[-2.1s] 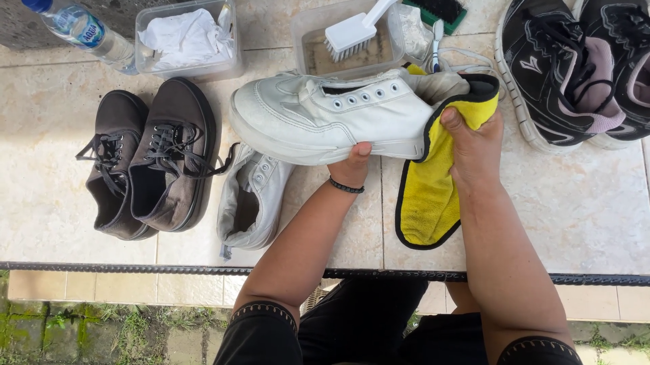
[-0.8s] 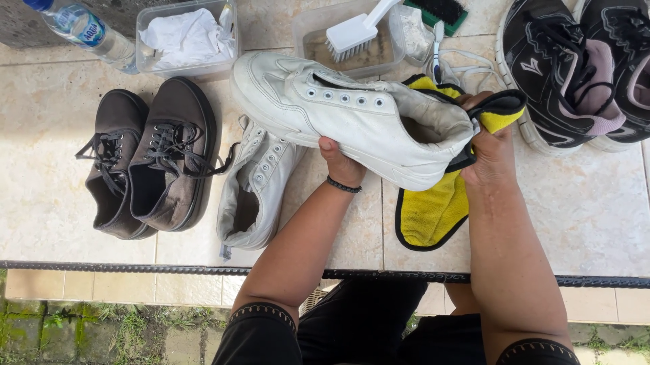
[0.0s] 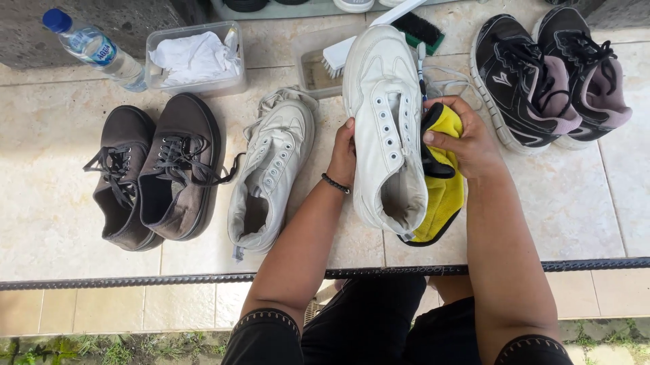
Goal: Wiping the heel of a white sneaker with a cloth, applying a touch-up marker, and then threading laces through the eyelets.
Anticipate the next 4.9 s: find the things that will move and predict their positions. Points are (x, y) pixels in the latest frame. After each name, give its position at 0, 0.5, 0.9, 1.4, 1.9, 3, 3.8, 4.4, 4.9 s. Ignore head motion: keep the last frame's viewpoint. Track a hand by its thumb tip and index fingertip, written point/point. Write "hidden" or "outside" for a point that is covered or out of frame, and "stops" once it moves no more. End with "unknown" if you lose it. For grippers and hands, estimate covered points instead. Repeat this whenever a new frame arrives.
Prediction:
white sneaker: (387, 130) (399, 157) (405, 164) (410, 167) (405, 169) (406, 166) (409, 170) (408, 181) (405, 187)
yellow cloth with black trim: (442, 172) (421, 225) (452, 209) (438, 212) stops
white and navy toothbrush-like marker: (421, 71) (421, 71) (421, 71) (435, 88) (445, 89) (409, 55) (410, 77) stops
white shoelace: (449, 81) (449, 81) (449, 81) (449, 81) (449, 81) (449, 81) (468, 84) (433, 126) (418, 127)
left hand: (342, 115)/(375, 104) (392, 124)/(385, 119) (391, 131)/(377, 114) (391, 136)/(372, 114) (403, 136)/(385, 95) (400, 142)/(384, 100) (404, 145)/(390, 103) (407, 133)/(399, 104) (403, 132)/(410, 118)
right hand: (422, 141)/(428, 106) (427, 192)/(436, 152) (474, 184)/(469, 158) (447, 113)/(449, 108) (456, 114)/(460, 110) (420, 81)/(424, 75) (487, 82)/(488, 73) (451, 104)/(455, 108) (443, 120)/(464, 95)

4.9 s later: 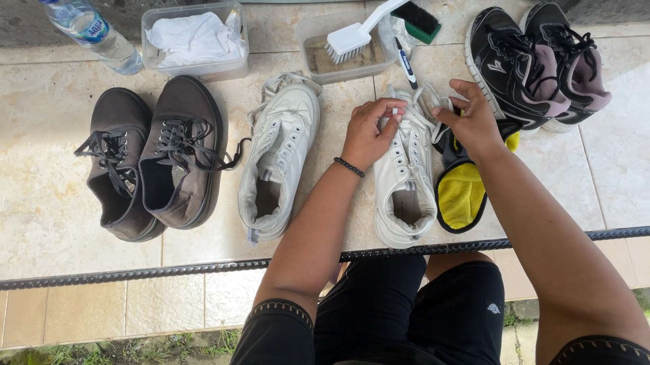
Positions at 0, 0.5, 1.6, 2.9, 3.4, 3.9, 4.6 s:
left hand: (398, 118)/(406, 104) (391, 110)/(397, 101) (397, 150)/(410, 120) (403, 144)/(398, 140) (402, 150)/(396, 146) (402, 148)/(398, 143) (379, 126)/(390, 112)
right hand: (434, 107)/(452, 84) (413, 102)/(418, 105) (422, 126)/(433, 120) (406, 143)/(412, 129) (407, 137)/(406, 137) (401, 142)/(404, 132) (403, 142)/(408, 138)

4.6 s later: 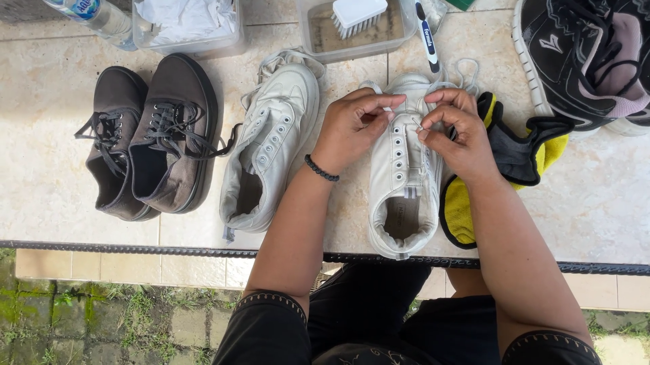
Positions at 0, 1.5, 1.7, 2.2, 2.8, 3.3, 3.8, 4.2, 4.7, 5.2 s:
white sneaker: (405, 167) (405, 168) (406, 169) (406, 170) (392, 192) (382, 242) (394, 198) (392, 161) (396, 159) (399, 155)
white shoelace: (418, 103) (422, 101) (421, 102) (420, 102) (403, 133) (399, 191) (404, 149) (401, 112) (406, 109) (407, 101)
left hand: (386, 115)/(399, 99) (399, 138)/(405, 123) (415, 202)/(410, 130) (383, 158)/(405, 129) (374, 168)/(385, 145) (369, 214)/(377, 200) (381, 174)/(387, 158) (372, 140)/(384, 121) (373, 138)/(386, 120) (384, 142)/(392, 117)
right hand: (416, 133)/(423, 129) (415, 136)/(421, 130) (414, 136)/(421, 129) (415, 136)/(420, 131) (389, 158)/(397, 151) (386, 216)/(389, 209) (394, 164)/(399, 159) (390, 130)/(397, 121) (392, 127)/(398, 122) (402, 113)/(408, 117)

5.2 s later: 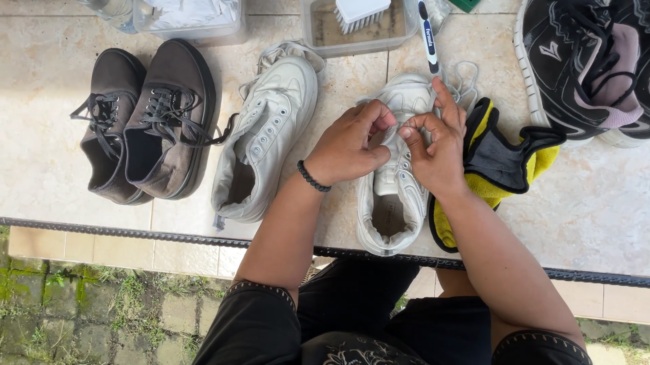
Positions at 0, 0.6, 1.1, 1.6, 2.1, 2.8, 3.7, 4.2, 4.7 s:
white sneaker: (394, 167) (386, 227) (388, 306) (373, 321) (384, 302) (384, 302) (384, 302) (384, 302) (381, 271)
white shoelace: (404, 114) (400, 175) (402, 250) (380, 276) (413, 279) (407, 265) (407, 224) (399, 234) (388, 292)
left hand: (380, 154)/(388, 129) (386, 175)/(378, 150) (401, 272)/(394, 244) (371, 279)/(377, 270) (398, 283)/(418, 280) (394, 281)/(414, 266) (390, 255)/(423, 237) (389, 258)/(415, 244) (387, 256)/(413, 241)
right hand: (399, 125)/(405, 129) (391, 178)/(397, 179) (398, 248)/(401, 248) (384, 278)/(386, 277) (410, 289)/(412, 284) (401, 274)/(403, 267) (398, 242)/(400, 230) (391, 252)/(394, 245) (383, 310)/(387, 307)

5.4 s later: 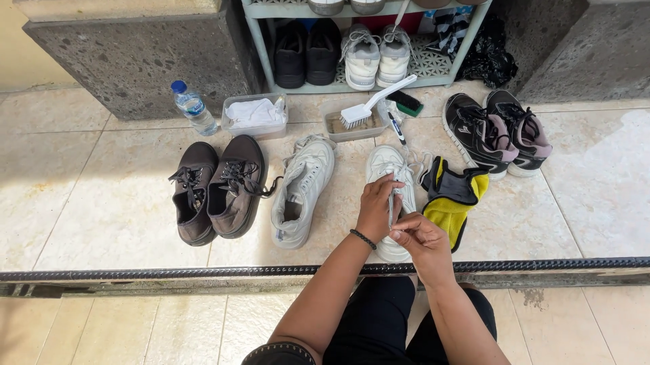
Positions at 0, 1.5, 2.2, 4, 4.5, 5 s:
white sneaker: (393, 203) (390, 199) (392, 192) (392, 189) (390, 196) (385, 192)
white shoelace: (392, 208) (394, 236) (440, 165) hidden hidden (441, 308)
left hand: (402, 196)/(404, 186) (395, 197)/(396, 185) (415, 250)/(392, 188) (414, 239)/(392, 194) (410, 225)/(385, 184) (401, 234)/(409, 235)
right hand: (388, 232)/(391, 227) (413, 315)/(420, 309) (490, 167)/(504, 155) unknown

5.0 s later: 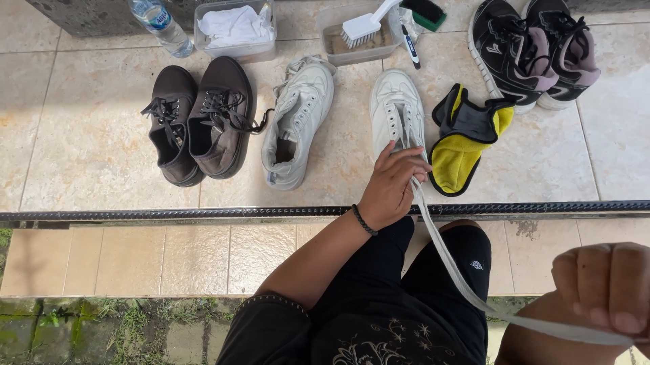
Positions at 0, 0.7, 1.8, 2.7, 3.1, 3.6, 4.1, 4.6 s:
white sneaker: (398, 130) (398, 135) (397, 138) (405, 132) (404, 136) (397, 141) (388, 145) (386, 141)
white shoelace: (447, 259) (404, 157) (398, 171) stops
left hand: (413, 180)/(422, 182) (413, 202)/(415, 195) (399, 207)/(369, 154) (404, 200)/(374, 148) (405, 203)/(374, 150) (405, 204)/(372, 154) stops

